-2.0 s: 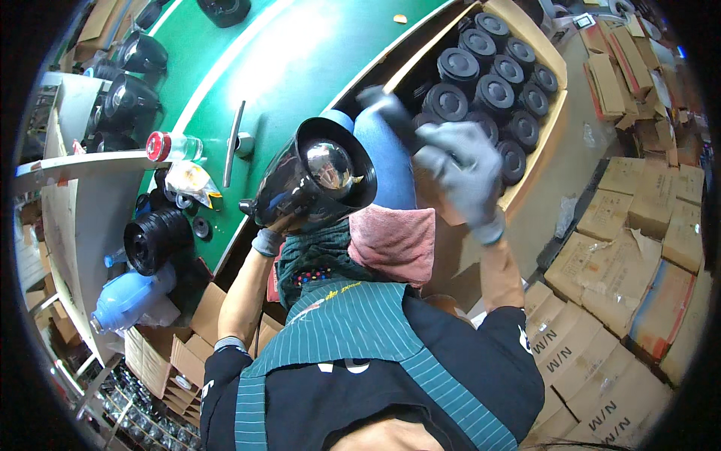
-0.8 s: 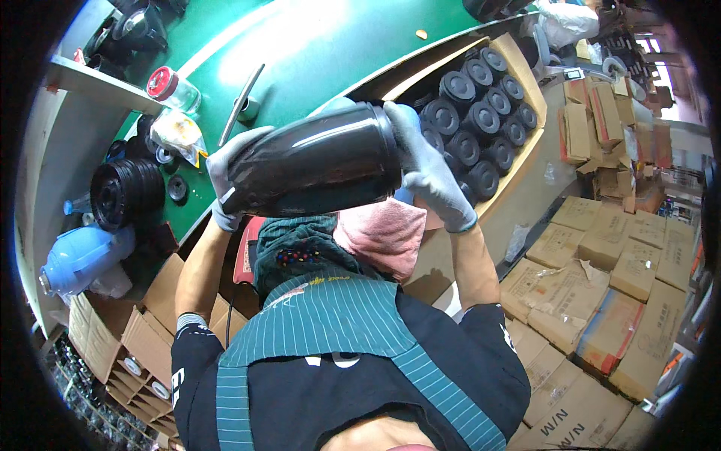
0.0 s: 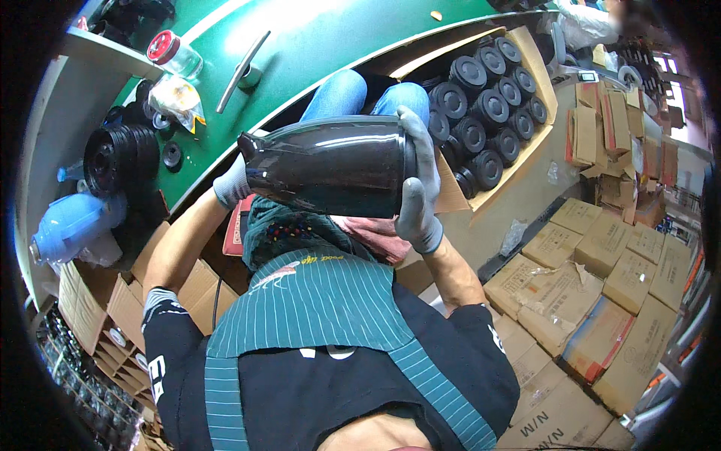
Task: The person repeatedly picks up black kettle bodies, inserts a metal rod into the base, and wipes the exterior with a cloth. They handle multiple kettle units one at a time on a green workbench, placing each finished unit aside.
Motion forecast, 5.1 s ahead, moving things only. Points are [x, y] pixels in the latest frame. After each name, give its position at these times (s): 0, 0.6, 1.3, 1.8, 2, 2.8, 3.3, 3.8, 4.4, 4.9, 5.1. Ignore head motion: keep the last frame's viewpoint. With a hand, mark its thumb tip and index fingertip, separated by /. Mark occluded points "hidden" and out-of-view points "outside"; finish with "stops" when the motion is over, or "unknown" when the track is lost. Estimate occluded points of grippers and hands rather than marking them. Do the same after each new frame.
black kettle body: [324, 166] [337, 176] [323, 180] [326, 180] [328, 177] [316, 152] [361, 163] [341, 188] [340, 200] [339, 212] [339, 212]
round black base cap: [408, 166] [419, 167] [409, 174] [398, 171] [412, 171] [413, 153] [397, 120] [358, 147] [353, 163] [349, 177] [349, 177]
metal T-handle wrench: [244, 72] [244, 72] [244, 72] [244, 72] [244, 72] [244, 72] [244, 72] [316, 63] [369, 111] [363, 160] [359, 153]
left hand: [285, 167]/[296, 150] [292, 185]/[308, 177] [265, 176]/[289, 152] [289, 188]/[318, 179] [273, 187]/[296, 170] [282, 131]/[284, 112] [310, 192]/[334, 157] [299, 83]/[302, 58] [405, 183]/[401, 112] [351, 95]/[365, 84] [387, 80]/[397, 102]
right hand: [418, 183]/[404, 117] [431, 197]/[409, 121] [399, 136]/[362, 143] [383, 128]/[352, 137] [406, 149]/[389, 129] [424, 165]/[431, 96] [396, 138]/[391, 103] [433, 119]/[397, 95] [360, 79]/[330, 72] [431, 187]/[409, 194] [388, 240]/[388, 232]

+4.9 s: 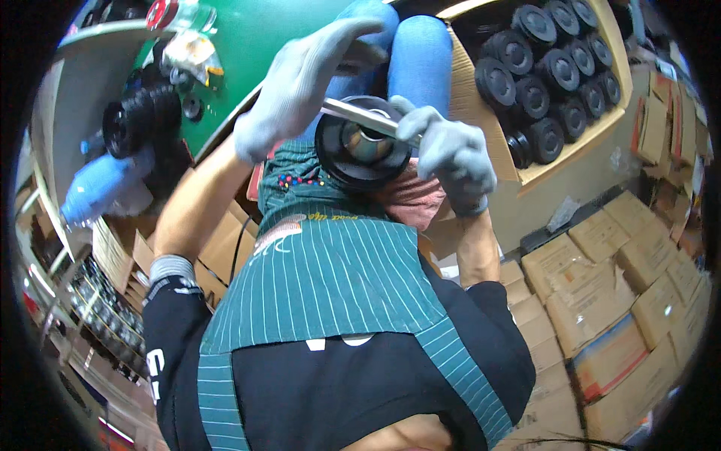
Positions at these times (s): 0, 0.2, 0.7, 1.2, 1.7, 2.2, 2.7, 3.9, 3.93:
black kettle body: [360, 180] [360, 180] [360, 180] [360, 180] [360, 180] [360, 180] [360, 180] [327, 189] [326, 193]
round black base cap: [360, 143] [360, 143] [360, 143] [360, 143] [360, 143] [360, 143] [360, 143] [337, 169] [337, 176]
metal T-handle wrench: [366, 124] [367, 111] [382, 113] [369, 117] [357, 97] [365, 107] [362, 119] [255, 20] [255, 18]
left hand: [348, 42]/[380, 25] [409, 20]/[430, 48] [495, 57]/[513, 65] [375, 153]/[332, 132] [364, 109]/[315, 110] [379, 122]/[335, 120] [356, 86]/[330, 91] [259, 32]/[244, 24] [259, 32]/[244, 24]
right hand: [457, 164]/[427, 170] [393, 222]/[396, 212] [306, 249]/[309, 202] [450, 13]/outside [489, 39]/outside [423, 37]/[430, 77] [434, 124]/[433, 149] [337, 229]/[361, 148] [339, 232]/[359, 154]

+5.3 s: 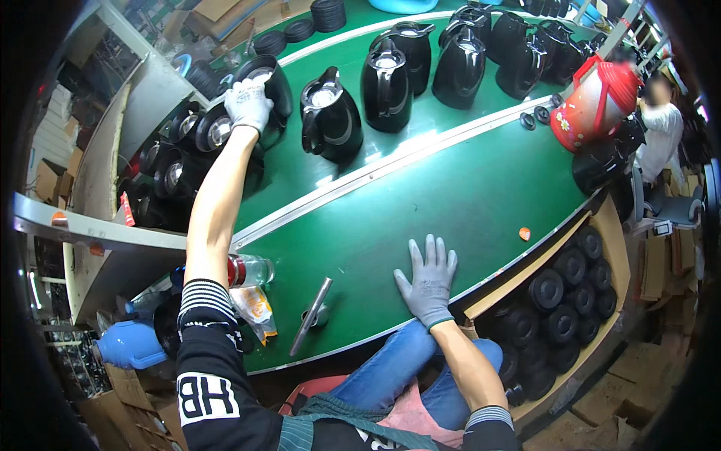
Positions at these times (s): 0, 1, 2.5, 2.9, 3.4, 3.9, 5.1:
black kettle body: [263, 90] [374, 433] [359, 413] [373, 429] [367, 443] [370, 446] [393, 448]
round black base cap: hidden hidden outside [430, 434] outside [436, 443] [452, 442]
left hand: [269, 96]/[263, 79] [313, 419]/[331, 423] [341, 408]/[361, 384] [341, 412]/[359, 407] [338, 440]/[356, 429] [332, 446]/[355, 449] [367, 446]/[389, 441]
right hand: [399, 272]/[415, 241] [402, 446]/[404, 448] outside [435, 431]/[434, 393] [418, 445]/[424, 408] [423, 404]/[393, 402] [466, 425]/[450, 400]

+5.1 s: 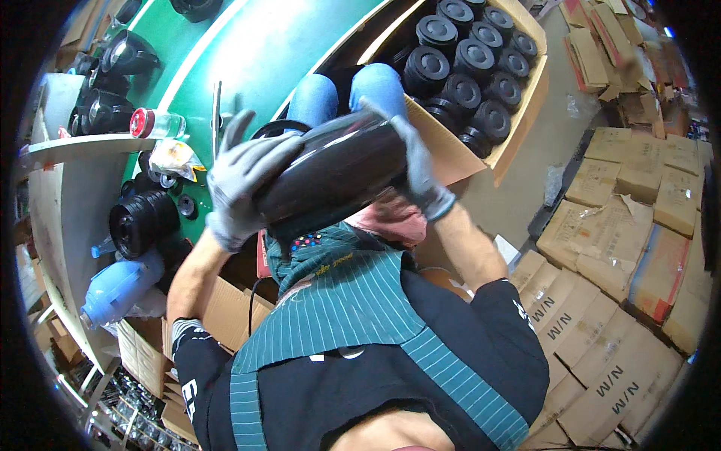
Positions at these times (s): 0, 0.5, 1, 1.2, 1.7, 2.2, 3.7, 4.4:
metal T-handle wrench: [219, 120] [213, 119] [322, 129] [332, 129] [323, 154] [299, 148] [223, 122] hidden
black kettle body: [327, 171] [327, 190] [335, 190] [335, 190] [335, 190] [335, 190] [335, 223] [270, 81]
round black base cap: [397, 144] [319, 150] [336, 158] [336, 158] [336, 158] [336, 158] [333, 205] [325, 51]
left hand: [293, 179]/[300, 142] [226, 120]/[203, 112] [328, 157]/[325, 120] [351, 168]/[323, 103] [283, 132]/[260, 92] [298, 84]/[330, 75] [234, 130]/[229, 123] [267, 120]/[226, 102]
right hand: [398, 120]/[364, 106] [327, 124]/[321, 97] [365, 105]/[345, 84] [319, 97]/[298, 95] [365, 120]/[339, 123] [378, 228]/[388, 218] [349, 256]/[338, 187] [330, 46]/[303, 55]

